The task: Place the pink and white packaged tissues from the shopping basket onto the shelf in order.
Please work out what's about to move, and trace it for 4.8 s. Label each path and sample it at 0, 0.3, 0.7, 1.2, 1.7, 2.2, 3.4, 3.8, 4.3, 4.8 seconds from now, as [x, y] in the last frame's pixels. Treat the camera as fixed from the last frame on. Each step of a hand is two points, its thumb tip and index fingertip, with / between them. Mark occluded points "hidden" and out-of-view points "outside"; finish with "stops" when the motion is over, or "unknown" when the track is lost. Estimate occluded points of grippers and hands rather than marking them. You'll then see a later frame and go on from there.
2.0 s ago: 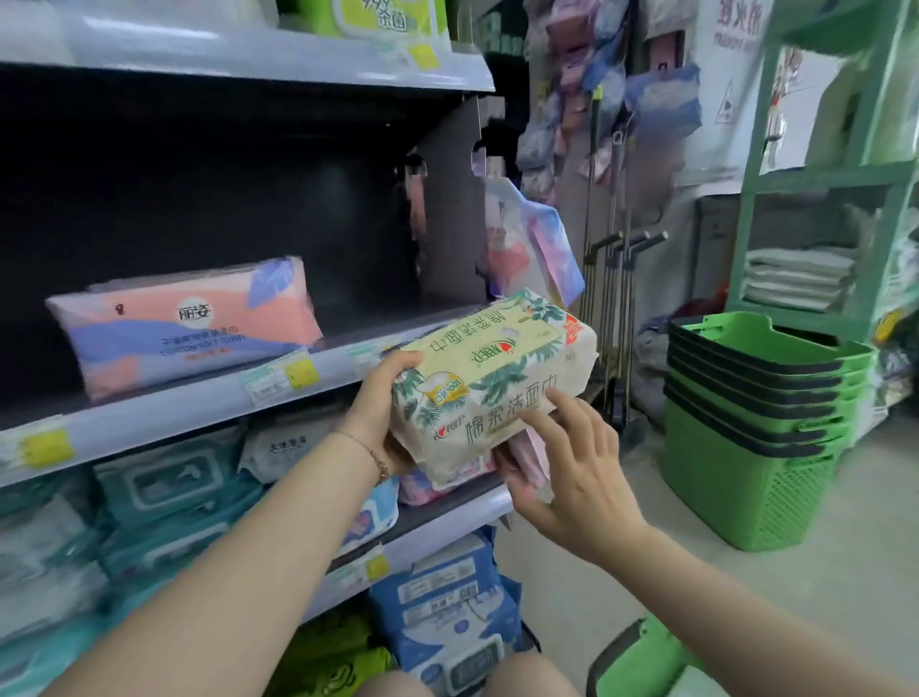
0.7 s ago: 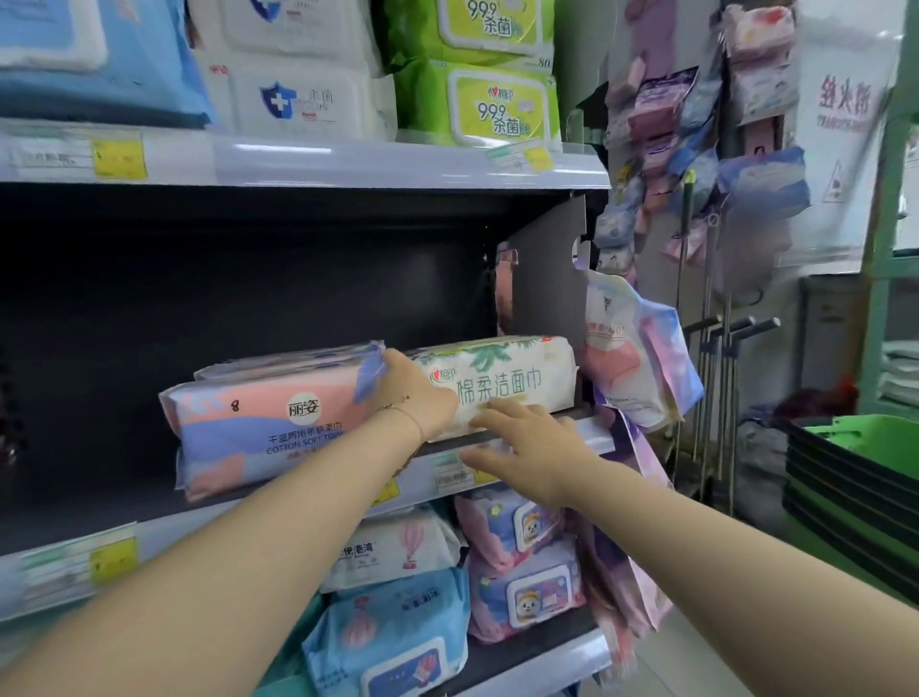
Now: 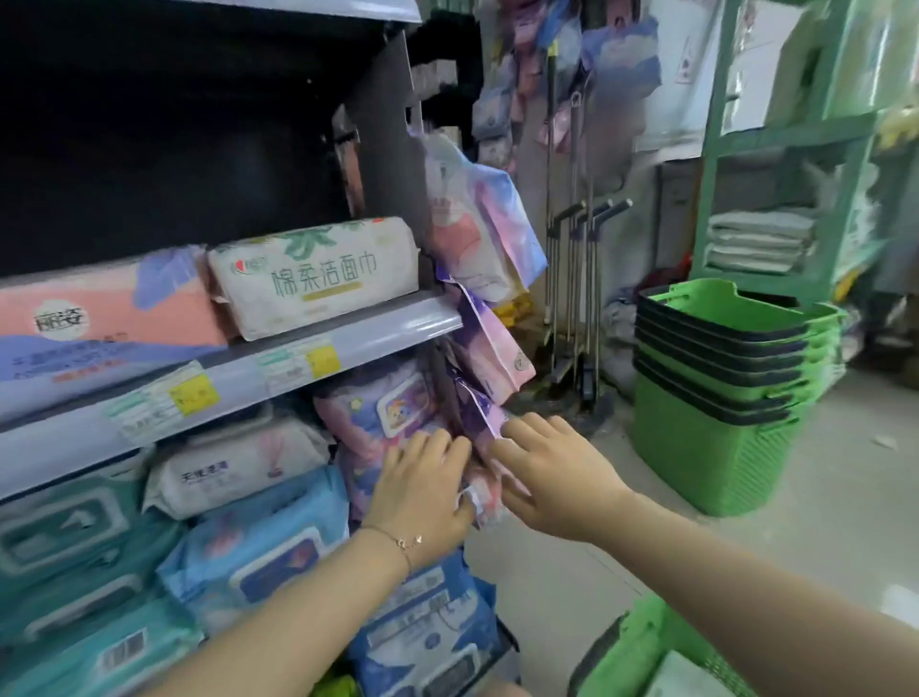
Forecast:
pink and blue tissue pack: hidden outside outside outside outside [632, 605] [183, 282] [1, 181] [45, 231] [120, 203]
left hand: [465, 506]/[458, 476] [600, 584]/[591, 539] [661, 691]/[647, 640] outside/[633, 659] [625, 643]/[657, 566] [523, 592]/[572, 505] [56, 391]/outside outside outside [208, 392]/[216, 336]
right hand: [509, 486]/[511, 474] [632, 584]/[623, 556] outside/[736, 657] outside [753, 687]/[739, 566] [593, 551]/[566, 461] [35, 312]/[215, 318] outside/[71, 220] [86, 302]/[121, 250] [309, 407]/[322, 380]

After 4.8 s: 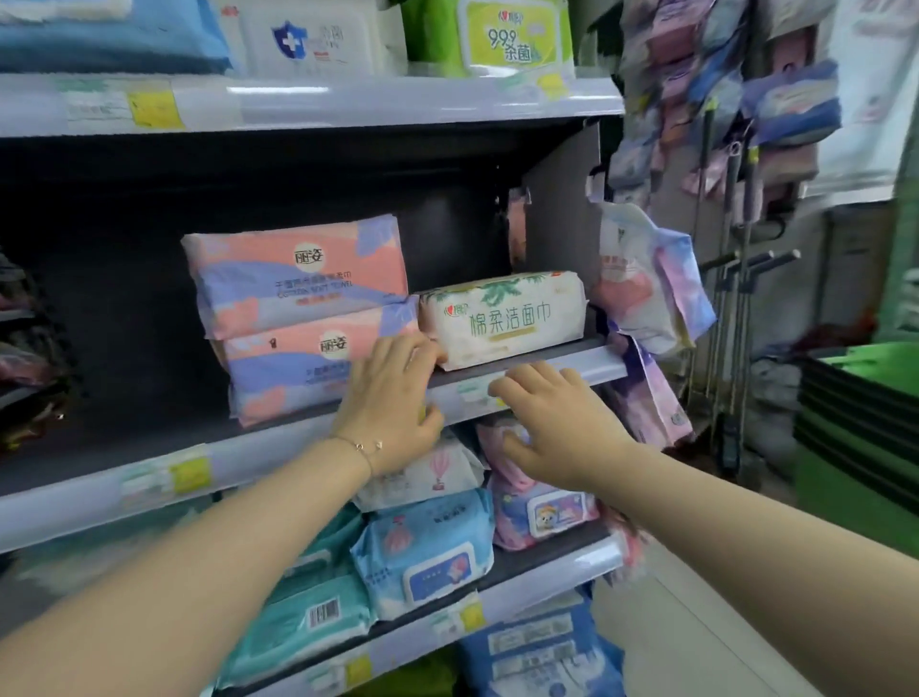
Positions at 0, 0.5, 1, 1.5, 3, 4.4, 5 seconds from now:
pink and blue tissue pack: outside outside outside outside [729, 595] [287, 260] [265, 271]
left hand: [430, 410]/[436, 366] [696, 565]/[702, 528] outside outside [693, 602]/[628, 505] [262, 339]/[195, 214] [264, 314]/[205, 247]
right hand: [509, 433]/[510, 411] [743, 576]/[734, 538] outside outside [702, 526]/[709, 451] [387, 308]/[376, 196] [398, 283]/[371, 208]

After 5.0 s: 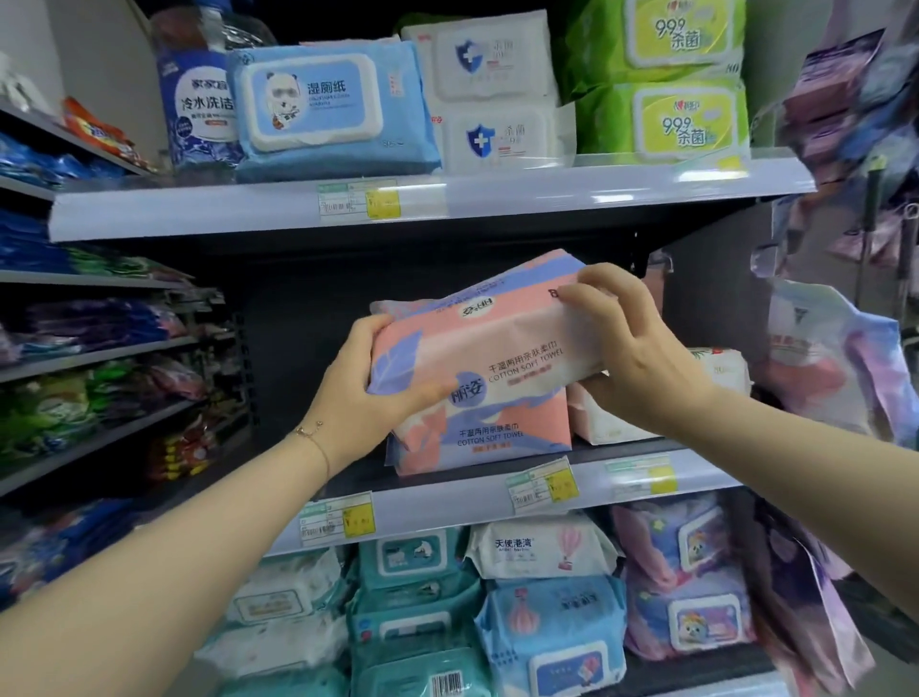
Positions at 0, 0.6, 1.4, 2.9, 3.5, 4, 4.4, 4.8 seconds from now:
pink and blue tissue pack: [485, 352] [484, 311] [515, 362] [470, 339] [458, 305] [472, 337] [466, 332] [466, 332]
left hand: [460, 384]/[406, 317] [465, 373]/[384, 304] [482, 412]/[413, 267] [422, 336]/[417, 317] [419, 309]/[410, 290] [414, 342]/[395, 319] [611, 468]/[602, 456] [853, 664]/[835, 633]
right hand: [568, 358]/[563, 291] [543, 330]/[610, 284] [567, 415]/[558, 353] [513, 348]/[514, 322] [494, 310]/[502, 288] [533, 334]/[546, 309] [659, 450]/[670, 438] [878, 661]/[896, 651]

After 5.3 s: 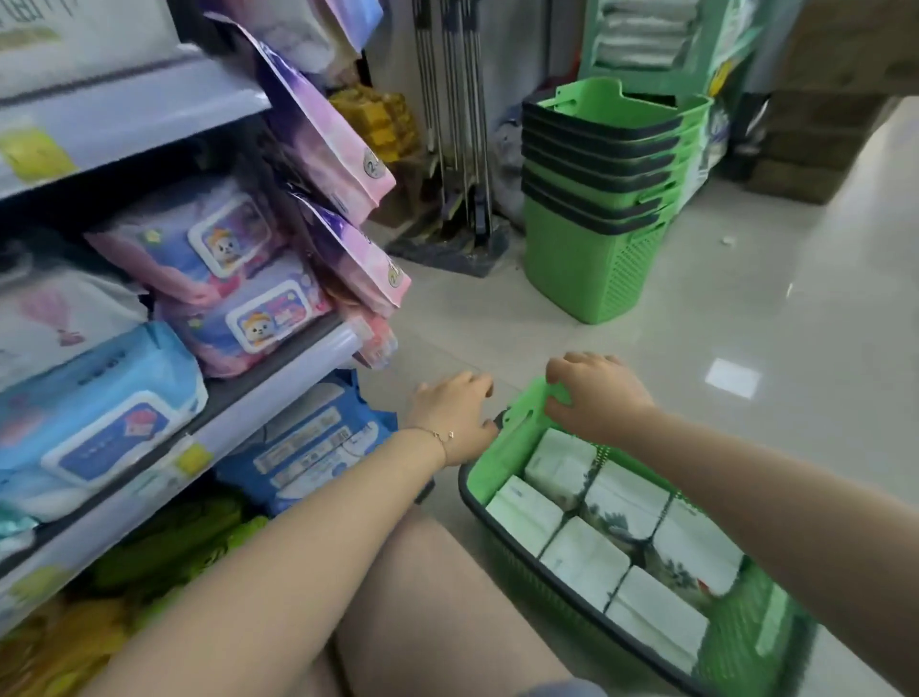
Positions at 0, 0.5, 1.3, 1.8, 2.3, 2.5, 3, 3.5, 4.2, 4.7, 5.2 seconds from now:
white leaf-print tissue pack: [658, 618] [658, 618] [629, 602] [664, 545] [554, 380] [488, 313] [329, 191] outside [44, 19] [35, 9] [35, 9]
left hand: [493, 413]/[488, 389] [519, 470]/[515, 446] [527, 474]/[520, 458] [524, 471]/[523, 449] [539, 447]/[483, 347] [492, 430]/[410, 316] [273, 304]/[174, 218] outside outside [240, 206]/[225, 167] [487, 366]/[484, 324]
right hand: [542, 391]/[547, 369] [648, 478]/[656, 463] [634, 629]/[655, 558] [636, 518]/[645, 496] [510, 333]/[550, 329] [459, 234]/[516, 236] outside/[387, 69] outside [60, 18]/outside [266, 178]/[278, 156] [513, 339]/[511, 312]

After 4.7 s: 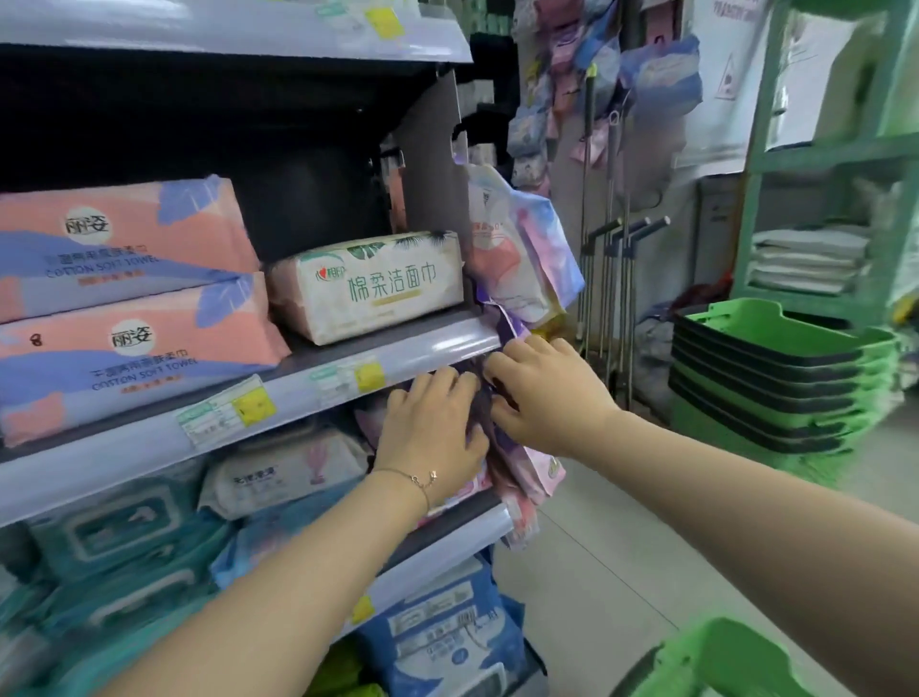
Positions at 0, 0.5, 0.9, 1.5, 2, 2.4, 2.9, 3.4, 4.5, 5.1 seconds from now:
white leaf-print tissue pack: outside outside outside outside outside [711, 655] [657, 557] [459, 437] [377, 281] [367, 278]
left hand: [479, 424]/[472, 393] [653, 598]/[650, 546] outside/[674, 692] outside/[670, 677] [668, 679]/[665, 631] [682, 658]/[617, 575] [598, 546]/[556, 391] [428, 457]/[371, 363] [349, 303]/[291, 250] [356, 345]/[359, 312]
right hand: [503, 409]/[511, 392] [683, 574]/[680, 540] outside outside outside [717, 577]/[717, 555] [595, 512]/[549, 430] [469, 416]/[468, 331] [439, 329]/[439, 279] [430, 332]/[427, 299]

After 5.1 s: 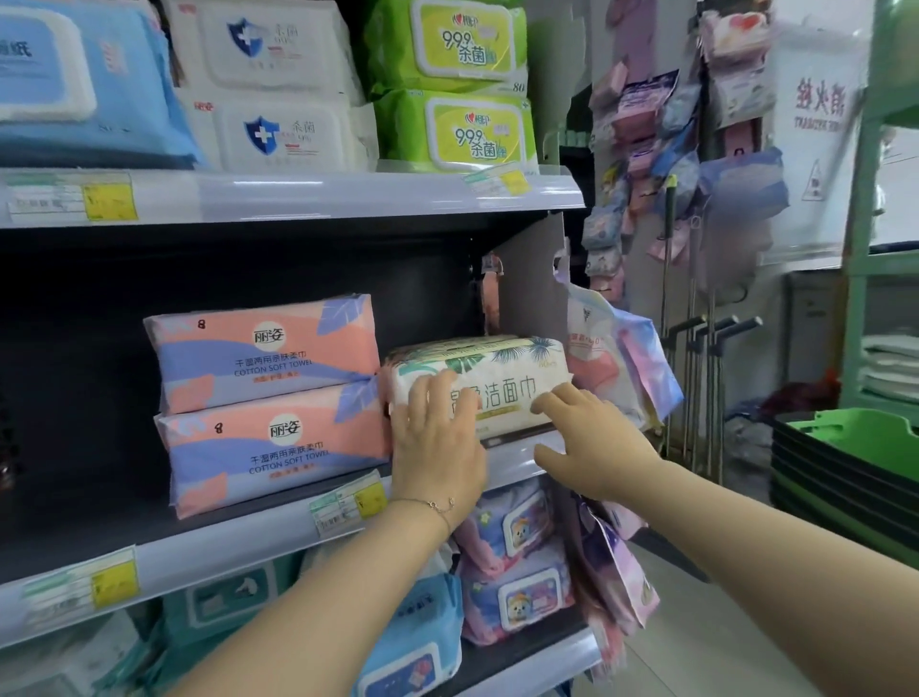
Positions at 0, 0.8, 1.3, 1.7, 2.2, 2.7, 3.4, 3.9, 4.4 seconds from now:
white leaf-print tissue pack: outside outside outside outside outside outside outside [636, 565] [529, 373]
left hand: [465, 449]/[471, 419] outside outside outside outside outside outside/[679, 671] [595, 629]/[523, 525] [472, 383]/[418, 380]
right hand: [535, 443]/[532, 409] outside outside outside outside outside [818, 668]/outside [720, 503]/[723, 524] [631, 326]/[617, 351]

